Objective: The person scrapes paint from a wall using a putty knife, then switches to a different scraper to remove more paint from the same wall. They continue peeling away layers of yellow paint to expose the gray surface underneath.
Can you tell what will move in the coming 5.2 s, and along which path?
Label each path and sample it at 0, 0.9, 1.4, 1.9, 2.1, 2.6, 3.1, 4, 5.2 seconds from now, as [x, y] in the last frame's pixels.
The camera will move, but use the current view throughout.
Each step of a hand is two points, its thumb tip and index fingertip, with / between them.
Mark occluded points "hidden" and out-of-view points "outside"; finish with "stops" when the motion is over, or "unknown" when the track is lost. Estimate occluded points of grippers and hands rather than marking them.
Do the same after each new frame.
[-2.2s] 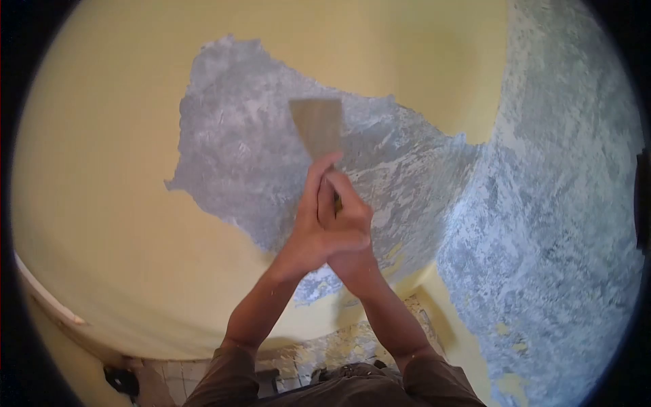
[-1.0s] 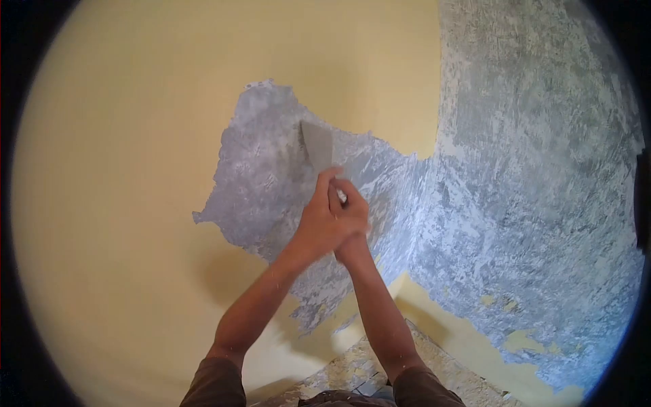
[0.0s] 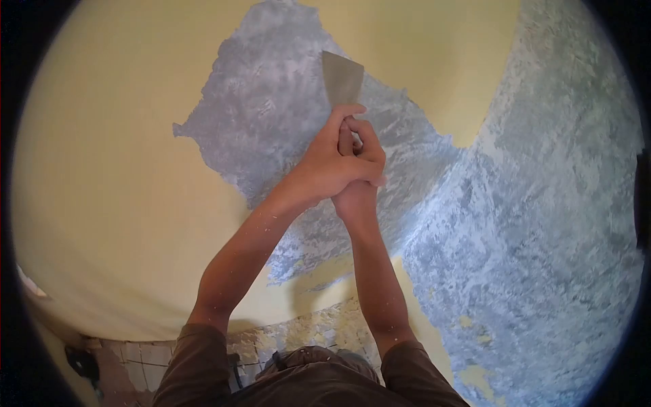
metal putty knife with black and yellow handle: [344, 95] [358, 113] [363, 100] [356, 110] [348, 92] [337, 98] [319, 80] [349, 108] [351, 128]
left hand: [378, 180]/[362, 117] [404, 191]/[370, 130] [408, 180]/[369, 119] [405, 183]/[372, 119] [386, 169]/[357, 104] [350, 196]/[309, 120] [274, 287]/[264, 249] [261, 284]/[260, 260] [245, 288]/[247, 262]
right hand: [338, 138]/[336, 135] [367, 150]/[363, 140] [372, 139]/[370, 130] [366, 149]/[365, 138] [354, 134]/[352, 128] [338, 133]/[343, 122] [306, 113]/[318, 103] [342, 133]/[351, 127] [344, 149]/[350, 148]

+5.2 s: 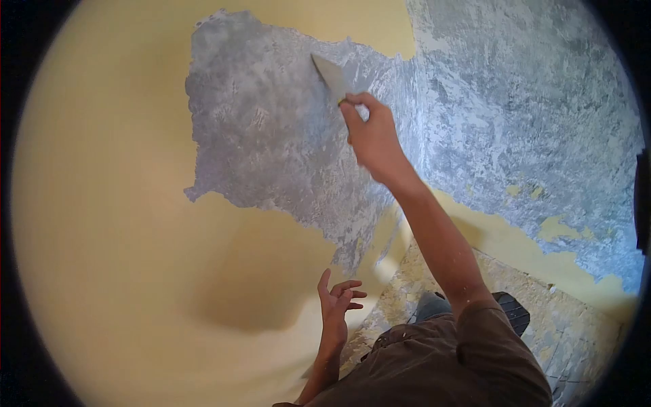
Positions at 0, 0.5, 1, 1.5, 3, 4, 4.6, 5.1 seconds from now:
metal putty knife with black and yellow handle: [338, 89] [334, 85] [320, 69] [320, 69] [348, 68] [354, 67] [340, 75] [323, 42]
left hand: [348, 287]/[328, 268] [351, 289]/[329, 269] [341, 296]/[319, 279] [338, 308]/[315, 292] [364, 286]/[341, 277] [414, 241]/[382, 247] [406, 247]/[375, 250] [375, 264]/[346, 261]
right hand: [346, 106]/[347, 105] [346, 100]/[345, 103] [328, 90]/[325, 95] [326, 90]/[326, 91] [356, 89]/[357, 92] [366, 93]/[361, 73] [355, 98]/[348, 81] [334, 66]/[331, 51]

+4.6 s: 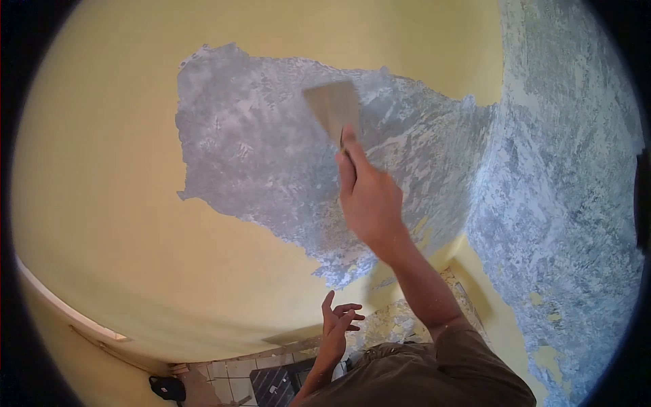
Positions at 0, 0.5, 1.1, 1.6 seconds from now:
metal putty knife with black and yellow handle: [338, 124] [318, 83] [311, 107] [311, 120]
left hand: [351, 311]/[332, 293] [319, 306]/[307, 286] [296, 305]/[290, 283] [281, 313]/[278, 292]
right hand: [341, 160]/[349, 132] [317, 119]/[332, 93] [309, 140]/[323, 120] [308, 151]/[323, 137]

